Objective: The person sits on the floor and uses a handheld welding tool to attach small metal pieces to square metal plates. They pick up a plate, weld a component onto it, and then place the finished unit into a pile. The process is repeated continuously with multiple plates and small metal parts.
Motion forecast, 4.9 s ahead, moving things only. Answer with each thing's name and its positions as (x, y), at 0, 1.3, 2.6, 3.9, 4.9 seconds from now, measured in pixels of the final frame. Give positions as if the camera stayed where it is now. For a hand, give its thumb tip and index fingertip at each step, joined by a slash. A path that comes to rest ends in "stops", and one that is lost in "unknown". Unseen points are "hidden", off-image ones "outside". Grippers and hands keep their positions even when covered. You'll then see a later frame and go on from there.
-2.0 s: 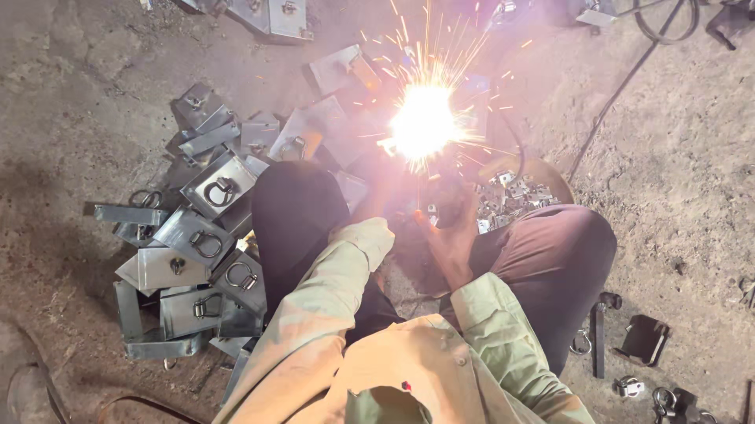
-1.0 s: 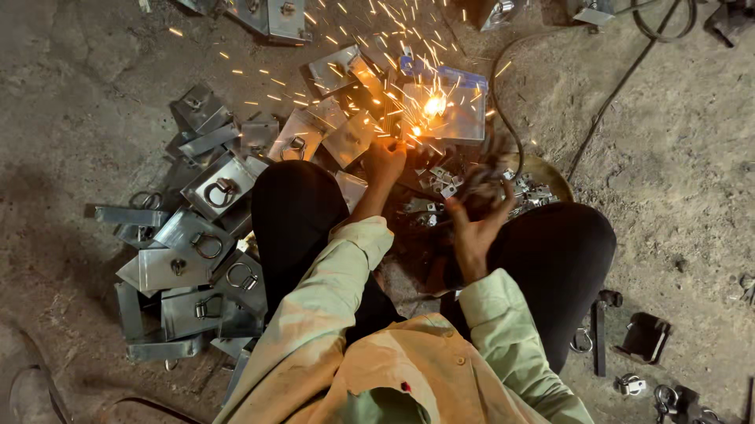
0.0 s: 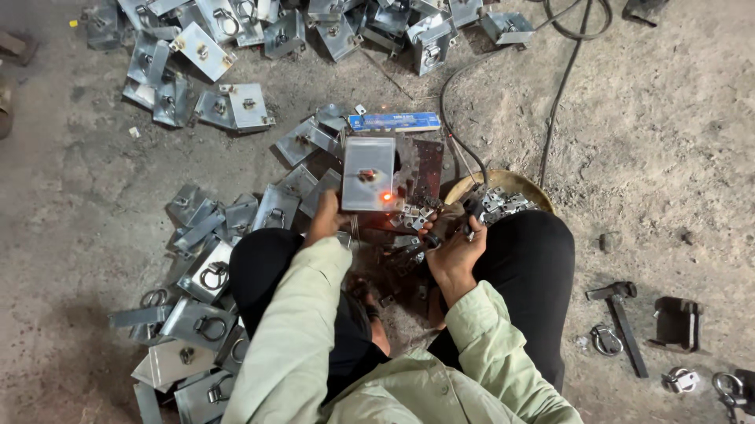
handheld welding electrode holder: (454, 219) (411, 219) (482, 191) (505, 180) (455, 187)
square metal plate with ring: (368, 174) (351, 148) (356, 154) (380, 148) (380, 148)
small metal tab with hole: (396, 203) hidden (368, 138) (400, 115) (400, 115)
left hand: (339, 181)/(348, 184) (353, 181)/(349, 171) (356, 177)/(357, 174) (415, 197)/(408, 195) (361, 183)/(359, 180)
right hand: (475, 218)/(445, 209) (403, 234)/(420, 192) (450, 206)/(492, 190) (484, 195)/(511, 184) (438, 213)/(468, 192)

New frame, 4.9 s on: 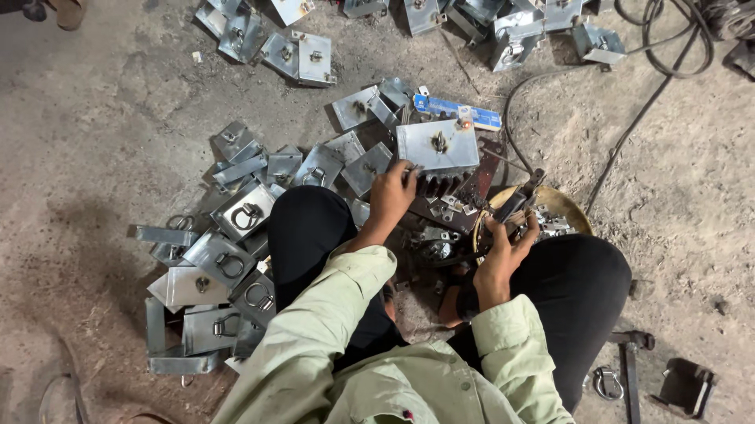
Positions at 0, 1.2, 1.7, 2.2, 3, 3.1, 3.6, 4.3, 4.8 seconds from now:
handheld welding electrode holder: (516, 200) (459, 216) (454, 221) (451, 219) (446, 215) (441, 215) (492, 207) (523, 206) (531, 201)
small metal tab with hole: (465, 114) (465, 114) (465, 114) (465, 114) (465, 114) (465, 114) (465, 114) (468, 113) (434, 106)
small metal tab with hole: (412, 172) (411, 171) (410, 176) hidden hidden hidden (410, 173) (409, 176) (459, 185)
left hand: (417, 172)/(415, 169) (406, 170)/(405, 176) (404, 177)/(404, 177) (405, 174)/(402, 174) (402, 171)/(397, 167) (402, 171)/(396, 167) (404, 169)/(403, 172) (403, 115)/(394, 118) (414, 160)/(419, 158)
right hand: (492, 221)/(526, 208) (426, 232)/(471, 202) (423, 238)/(467, 207) (422, 233)/(458, 201) (422, 231)/(460, 197) (420, 232)/(455, 196) (461, 216)/(505, 197) (510, 214)/(523, 207) (510, 214)/(537, 206)

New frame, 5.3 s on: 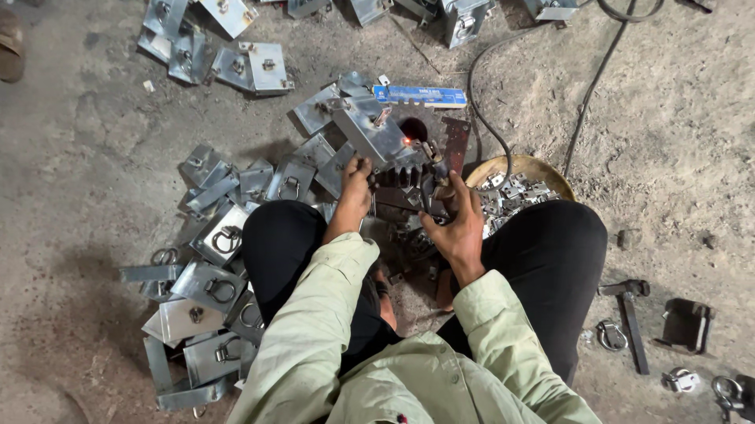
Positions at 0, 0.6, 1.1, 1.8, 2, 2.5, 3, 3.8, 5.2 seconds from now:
handheld welding electrode holder: (440, 188) (429, 197) (427, 194) (448, 188) (473, 180) (484, 183) (471, 168) (469, 168) (515, 166)
square metal plate with ring: (372, 130) (360, 134) (360, 137) (361, 131) (359, 133) (328, 136) hidden hidden hidden
square metal plate with ring: (339, 109) (339, 109) (339, 109) (339, 109) (339, 109) (339, 109) (339, 109) (339, 110) (395, 115)
right hand: (425, 215)/(455, 170) (420, 216)/(442, 172) (418, 216)/(441, 171) (420, 206)/(457, 167) (442, 200)/(489, 176) (462, 202)/(498, 183) (452, 191)/(484, 170) (448, 184)/(481, 169) (486, 186)/(527, 165)

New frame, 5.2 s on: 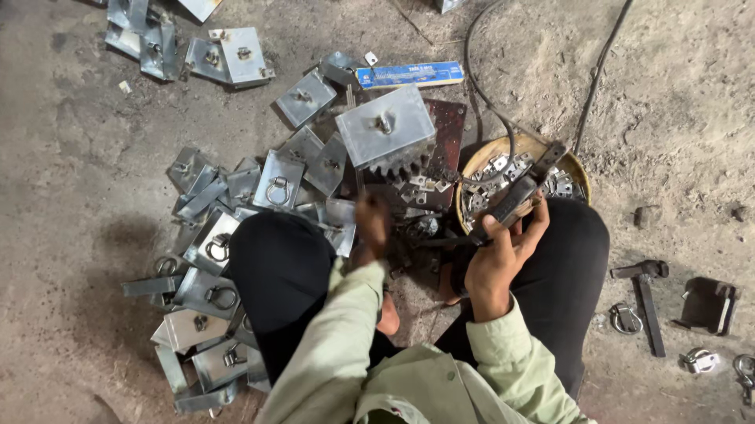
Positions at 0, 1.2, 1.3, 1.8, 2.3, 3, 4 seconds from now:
handheld welding electrode holder: (519, 193) (521, 184) (516, 188) (478, 189) (465, 191) (411, 193) (396, 199)
small metal tab with hole: hidden (406, 173) (393, 173) (359, 165) (340, 159) (358, 155) (359, 155)
left hand: (376, 191)/(372, 194) (412, 176)/(410, 173) (395, 177)/(393, 175) (363, 167)/(358, 166) (343, 159)/(340, 159) (364, 156)/(361, 168) (354, 163)/(358, 160)
right hand: (486, 220)/(533, 189) (491, 212)/(532, 182) (489, 216)/(529, 185) (458, 217)/(492, 187) (449, 218)/(480, 188) (393, 223)/(437, 187) (377, 226)/(410, 186)

